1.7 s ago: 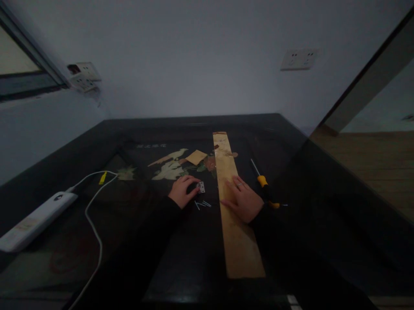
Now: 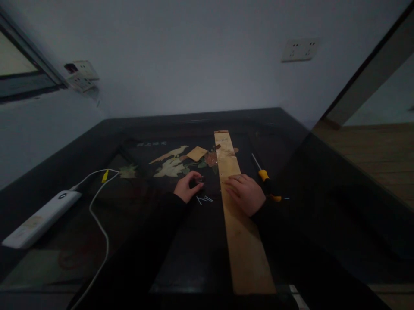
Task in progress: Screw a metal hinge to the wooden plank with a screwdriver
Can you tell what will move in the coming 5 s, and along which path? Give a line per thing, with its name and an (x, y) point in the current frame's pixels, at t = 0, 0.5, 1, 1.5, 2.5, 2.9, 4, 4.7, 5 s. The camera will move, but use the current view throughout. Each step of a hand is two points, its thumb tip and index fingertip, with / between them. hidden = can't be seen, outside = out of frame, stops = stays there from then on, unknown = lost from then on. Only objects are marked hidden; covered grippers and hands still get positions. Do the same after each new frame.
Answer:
small metal hinge: (200, 181) (197, 179) (195, 180) (195, 179) (219, 178) stops
small silver screw: hidden hidden hidden hidden (233, 175) (233, 173) (233, 175) (235, 171) (225, 164)
left hand: (202, 183)/(201, 179) (200, 179)/(199, 176) (200, 179)/(200, 176) (201, 178)/(200, 176) (220, 176)/(219, 173) (221, 177)/(220, 173) (221, 178)/(221, 174) (223, 177)/(219, 168) (225, 177)/(219, 168)
right hand: (226, 188)/(224, 185) (208, 195)/(203, 194) (195, 204)/(197, 198) (191, 206)/(193, 206) (234, 172)/(238, 169) (233, 174)/(238, 175) (232, 176)/(237, 176) (233, 172)/(236, 171) (224, 167)/(224, 163)

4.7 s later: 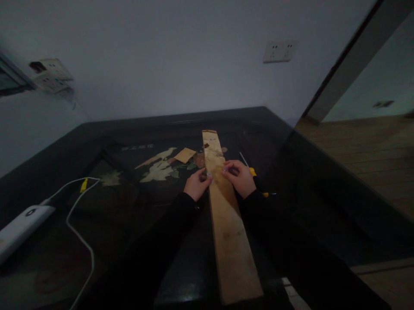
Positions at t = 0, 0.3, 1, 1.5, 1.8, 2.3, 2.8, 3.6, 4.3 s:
yellow and black screwdriver: (252, 172) (252, 172) (252, 172) (252, 172) (252, 172) (257, 145) (237, 139) (232, 143) (222, 142)
small silver screw: (223, 171) (212, 164) (209, 172) (207, 171) (209, 172) stops
right hand: (220, 172)/(224, 171) (212, 167)/(212, 163) (211, 172)/(206, 171) (214, 171)/(212, 164) (250, 182)/(256, 166) (263, 152)/(267, 139) (239, 120)/(249, 115) (232, 125)/(237, 119) (217, 126)/(219, 117)

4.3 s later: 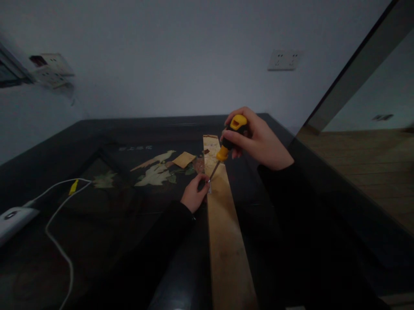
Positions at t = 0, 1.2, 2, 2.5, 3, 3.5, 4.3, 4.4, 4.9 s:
right hand: (221, 134)/(223, 124) (224, 138)/(217, 120) (222, 129)/(216, 116) (223, 128)/(216, 119) (221, 128)/(219, 123) (221, 130)/(220, 122) (223, 133)/(217, 123) (219, 133)/(219, 125) (215, 135)/(215, 125)

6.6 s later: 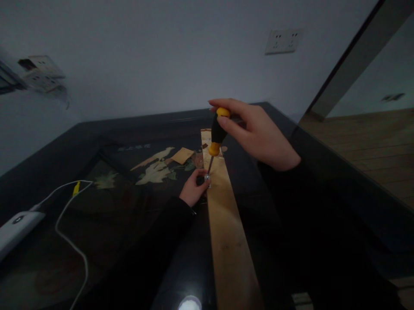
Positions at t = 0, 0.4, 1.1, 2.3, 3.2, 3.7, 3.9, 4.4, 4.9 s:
right hand: (216, 119)/(205, 110) (214, 120)/(207, 110) (212, 121)/(204, 115) (216, 122)/(205, 109) (217, 122)/(206, 111) (217, 122)/(206, 111) (213, 122)/(208, 118) (215, 123)/(208, 115) (218, 136)/(206, 117)

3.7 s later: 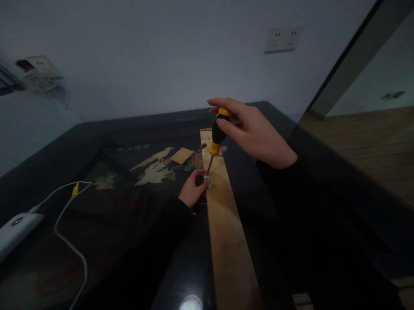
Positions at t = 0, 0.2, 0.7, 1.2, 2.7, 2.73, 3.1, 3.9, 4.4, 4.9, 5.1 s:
right hand: (215, 122)/(204, 110) (211, 122)/(206, 117) (214, 122)/(206, 115) (217, 136)/(204, 117) (215, 134)/(203, 122) (213, 134)/(203, 123) (213, 128)/(201, 117) (207, 128)/(212, 126) (211, 129)/(213, 124) (224, 137)/(212, 123) (215, 133)/(215, 124)

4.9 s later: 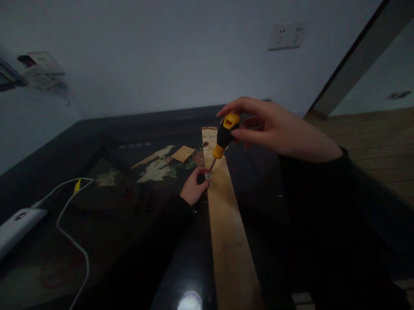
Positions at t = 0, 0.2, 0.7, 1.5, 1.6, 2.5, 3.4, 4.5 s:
right hand: (227, 135)/(216, 121) (218, 131)/(218, 121) (218, 128)/(218, 125) (213, 125)/(223, 121) (220, 129)/(219, 119) (218, 127)/(221, 123) (221, 132)/(213, 117) (216, 130)/(213, 120)

